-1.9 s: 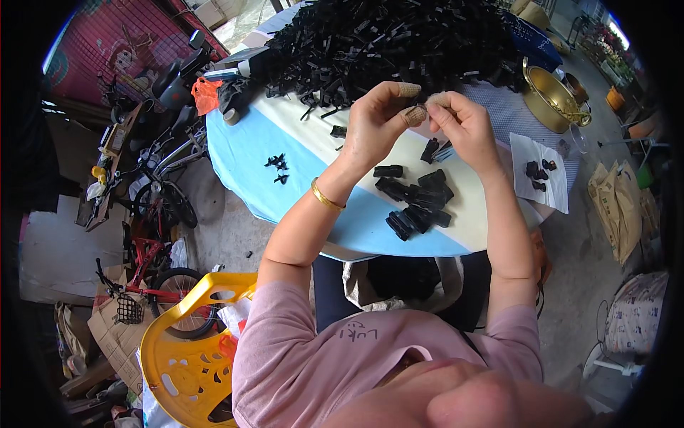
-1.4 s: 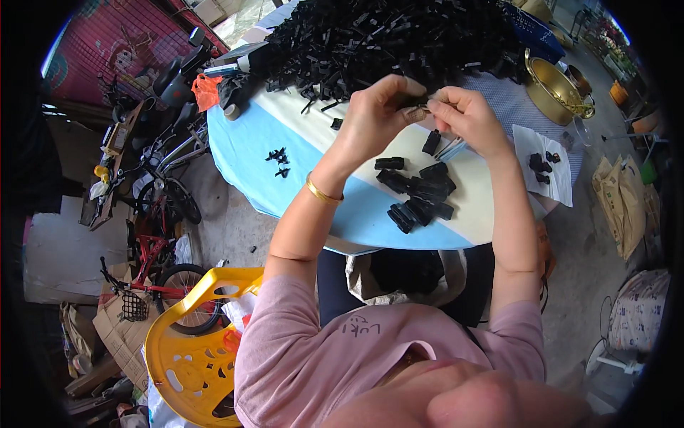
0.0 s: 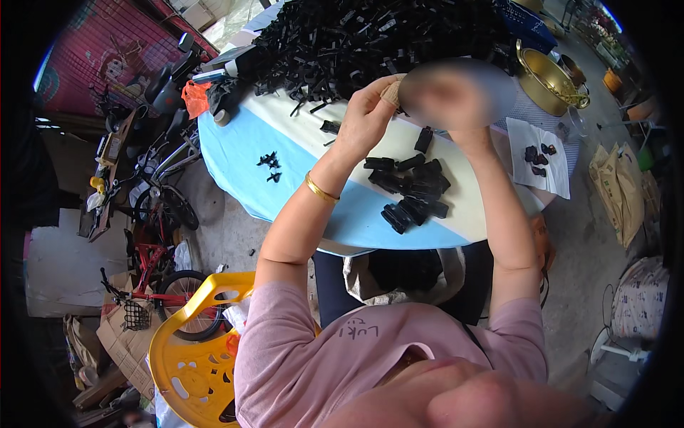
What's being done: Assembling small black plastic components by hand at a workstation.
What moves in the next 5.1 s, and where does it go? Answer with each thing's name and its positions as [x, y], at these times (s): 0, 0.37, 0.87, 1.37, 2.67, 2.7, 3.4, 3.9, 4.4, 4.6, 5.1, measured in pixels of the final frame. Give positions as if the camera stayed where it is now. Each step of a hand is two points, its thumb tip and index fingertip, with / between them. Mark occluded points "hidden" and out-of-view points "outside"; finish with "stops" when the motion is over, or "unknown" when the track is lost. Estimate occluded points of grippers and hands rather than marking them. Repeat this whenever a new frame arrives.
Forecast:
blue-handled trimming knife: hidden [439, 137] [433, 139] [435, 106] [443, 137] [448, 132] hidden hidden hidden [433, 144] [440, 134]
small black plastic part: [404, 98] [395, 92] [391, 94] [382, 79] [397, 97] [398, 104] hidden hidden hidden hidden hidden
small black plastic part: hidden hidden hidden hidden hidden hidden [378, 109] [393, 93] [398, 92] [391, 95] [394, 98]
left hand: [408, 95]/[411, 79] [411, 103]/[409, 86] [405, 99]/[399, 84] [377, 74]/[382, 60] [411, 114]/[399, 84] [412, 121]/[400, 87] [385, 113]/[389, 103] [407, 114]/[395, 73] [407, 104]/[403, 76] [402, 105]/[398, 82] [409, 110]/[395, 76]
right hand: [413, 96]/[421, 84] [421, 88]/[421, 86] [413, 96]/[411, 101] [416, 97]/[419, 85] [424, 90]/[417, 96] [429, 86]/[422, 92] [402, 118]/[398, 105] [400, 100]/[405, 100] [412, 96]/[404, 96] [408, 101]/[400, 103] [413, 99]/[412, 91]

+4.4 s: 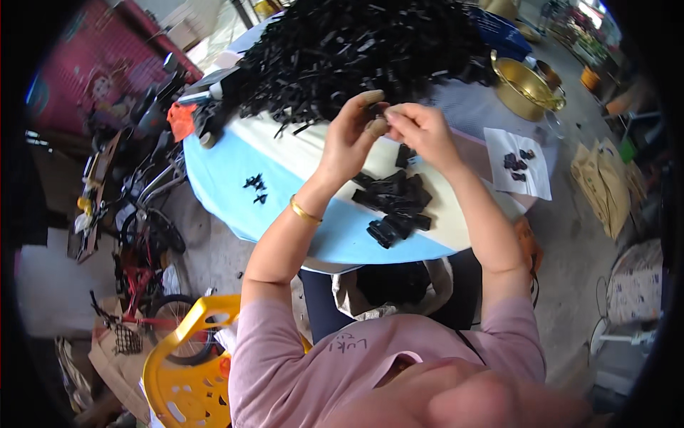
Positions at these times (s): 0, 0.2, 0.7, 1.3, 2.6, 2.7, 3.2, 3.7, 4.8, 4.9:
blue-handled trimming knife: hidden [411, 160] [418, 150] [411, 158] [444, 149] [434, 151] [433, 152] [422, 149] [410, 168] [410, 169]
small black plastic part: [375, 112] [369, 116] [372, 119] [390, 144] [382, 171] stops
small black plastic part: hidden hidden hidden hidden hidden hidden hidden [388, 112] [371, 125] [371, 126]
left hand: [384, 124]/[380, 97] [379, 125]/[375, 103] [386, 130]/[372, 97] [383, 156]/[385, 138] [374, 146]/[385, 129] [362, 133]/[374, 119] [366, 112]/[371, 100] [367, 108]/[379, 103] [383, 132]/[375, 116] [383, 131]/[375, 117]
right hand: [389, 115]/[381, 117] [385, 121]/[377, 123] [390, 118]/[388, 111] [396, 135]/[388, 125] [409, 110]/[407, 113] [405, 113]/[404, 117] [398, 110]/[398, 105] [392, 112]/[387, 106] [384, 123]/[378, 131] [384, 123]/[378, 130]

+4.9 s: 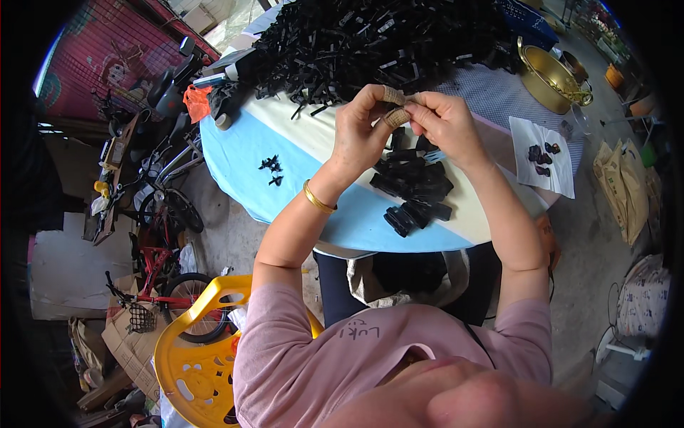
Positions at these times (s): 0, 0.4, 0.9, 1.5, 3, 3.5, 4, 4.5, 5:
blue-handled trimming knife: [434, 154] [437, 148] [442, 140] [440, 148] [437, 143] [436, 151] [439, 133] [437, 149] [436, 153]
small black plastic part: [393, 106] [402, 116] [422, 135] hidden [441, 160] stops
small black plastic part: hidden hidden hidden hidden [397, 101] [391, 109] [399, 100] [395, 100] [388, 112]
left hand: [407, 113]/[399, 98] [419, 126]/[407, 77] [411, 125]/[410, 120] [405, 112]/[400, 94] [403, 113]/[399, 84] [401, 110]/[397, 97] [392, 96]/[400, 79] [410, 114]/[405, 86] [406, 119]/[399, 100]
right hand: [408, 105]/[402, 111] [409, 112]/[413, 97] [423, 112]/[413, 100] [414, 106]/[413, 112] [415, 103]/[411, 103] [409, 106]/[409, 116] [417, 107]/[420, 96] [416, 102]/[411, 104] [410, 109]/[406, 116]

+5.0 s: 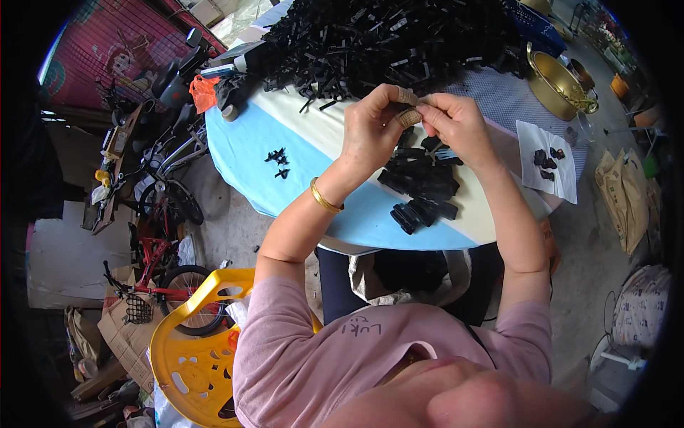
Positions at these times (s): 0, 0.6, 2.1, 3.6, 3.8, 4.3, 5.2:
blue-handled trimming knife: [445, 152] [458, 140] [444, 148] [445, 151] [448, 149] [446, 145] [443, 138]
small black plastic part: [406, 138] [404, 128] [402, 104] [401, 102] [402, 101] hidden hidden
small black plastic part: hidden hidden hidden hidden hidden [416, 96] [397, 86]
left hand: [416, 117]/[410, 98] [411, 138]/[405, 112] [411, 109]/[409, 92] [414, 109]/[409, 90] [414, 107]/[408, 89] [412, 117]/[412, 104] [410, 99]/[401, 67]
right hand: [420, 108]/[416, 115] [432, 100]/[425, 105] [421, 102]/[422, 113] [420, 102]/[415, 114] [420, 100]/[417, 111] [428, 97]/[422, 85] [424, 92]/[416, 92]

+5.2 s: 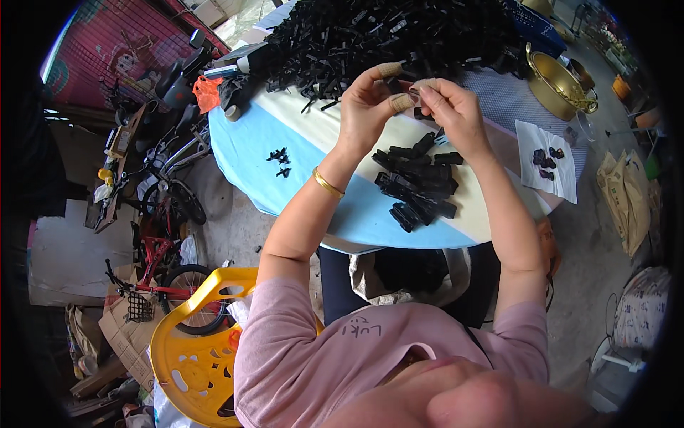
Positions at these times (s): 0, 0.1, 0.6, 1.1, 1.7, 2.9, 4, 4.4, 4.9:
blue-handled trimming knife: [441, 137] [438, 141] [442, 149] [440, 110] [446, 141] [472, 131] [438, 138] [443, 141] [451, 138]
small black plastic part: [397, 86] [401, 91] [398, 100] [410, 106] [425, 120] hidden hidden hidden hidden
small black plastic part: hidden hidden hidden hidden hidden [407, 103] [401, 95] [403, 97] [427, 121]
left hand: [409, 99]/[400, 68] [415, 103]/[406, 73] [417, 109]/[411, 91] [422, 116]/[412, 73] [417, 123]/[420, 116] [416, 113]/[416, 95] [415, 104]/[407, 82] [423, 109]/[403, 77] [413, 147]/[418, 91]
right hand: [423, 91]/[415, 91] [421, 93]/[412, 95] [417, 99]/[413, 107] [417, 102]/[417, 98] [434, 109]/[422, 98] [437, 99]/[437, 96] [421, 97]/[412, 104] [422, 96]/[419, 106] [433, 108]/[427, 101]

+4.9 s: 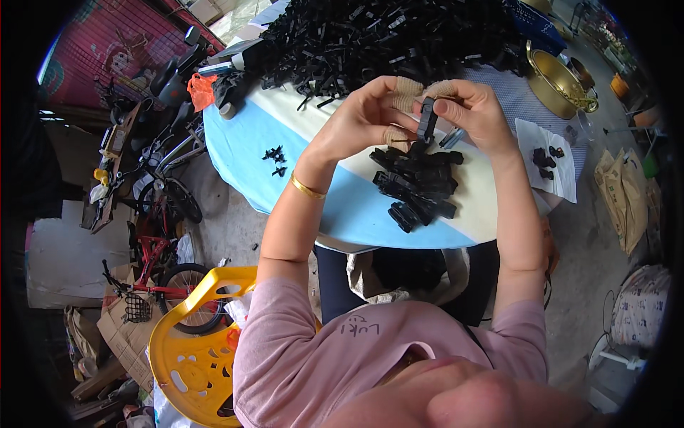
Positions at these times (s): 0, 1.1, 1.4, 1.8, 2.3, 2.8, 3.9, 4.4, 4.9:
blue-handled trimming knife: [451, 137] [445, 139] [450, 146] [456, 136] [468, 279] [415, 329] [437, 134] [439, 140] [463, 125]
small black plastic part: [426, 120] [407, 95] [407, 96] [414, 106] hidden hidden hidden hidden hidden
small black plastic part: [430, 112] [430, 112] [430, 112] [430, 112] [430, 112] [399, 100] [397, 93] [394, 102] [434, 93]
left hand: [412, 146]/[417, 89] [410, 102]/[405, 84] [412, 108]/[409, 88] [410, 120]/[408, 98] [381, 105]/[399, 88] [399, 103]/[405, 91] [413, 104]/[408, 84] [416, 106]/[407, 89] [412, 107]/[396, 61]
right hand: [433, 106]/[426, 99] [427, 98]/[423, 102] [425, 99]/[423, 107] [437, 104]/[436, 113] [456, 380]/[464, 364] [412, 382]/[420, 375] [418, 95]/[412, 102] [416, 99]/[412, 106] [447, 85]/[441, 77]

